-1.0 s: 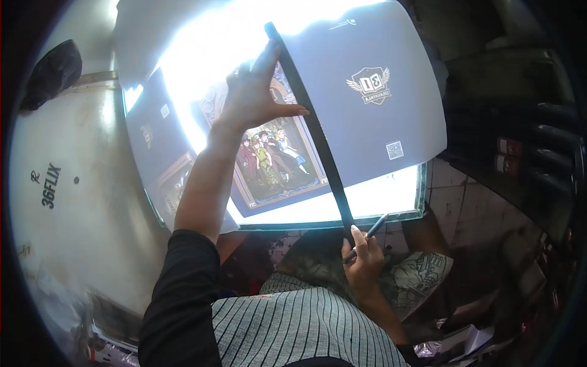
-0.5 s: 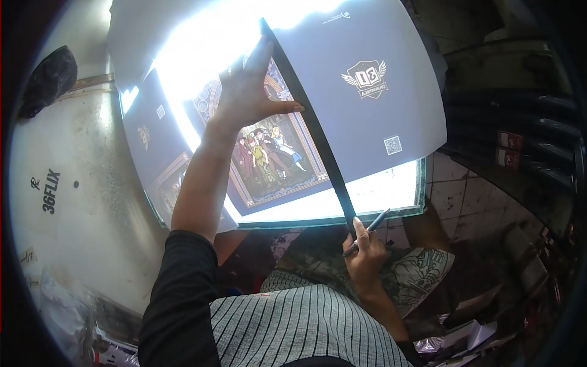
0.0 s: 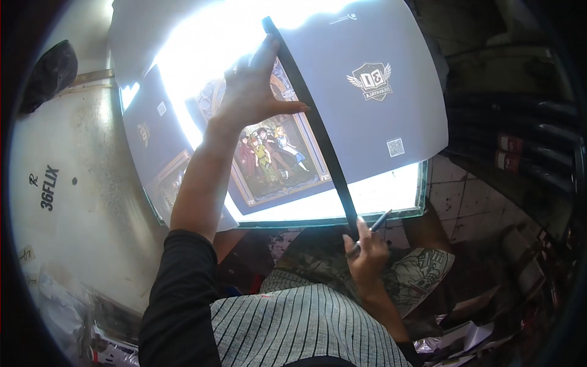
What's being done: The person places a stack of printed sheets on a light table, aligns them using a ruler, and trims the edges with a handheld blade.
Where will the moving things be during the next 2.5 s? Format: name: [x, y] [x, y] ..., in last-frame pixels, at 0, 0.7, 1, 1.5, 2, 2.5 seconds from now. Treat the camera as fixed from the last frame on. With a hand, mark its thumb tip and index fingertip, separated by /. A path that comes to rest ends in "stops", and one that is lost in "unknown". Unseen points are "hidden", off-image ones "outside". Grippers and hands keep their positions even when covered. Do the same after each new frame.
pen-shaped blade tool: [371, 230] [317, 27] [356, 118] [364, 231] [354, 231] [352, 229]
right hand: [353, 235]/[361, 216] [294, 28]/[294, 22] [338, 114]/[336, 106] [352, 234]/[364, 217] [347, 236]/[353, 213] [346, 234]/[351, 211]

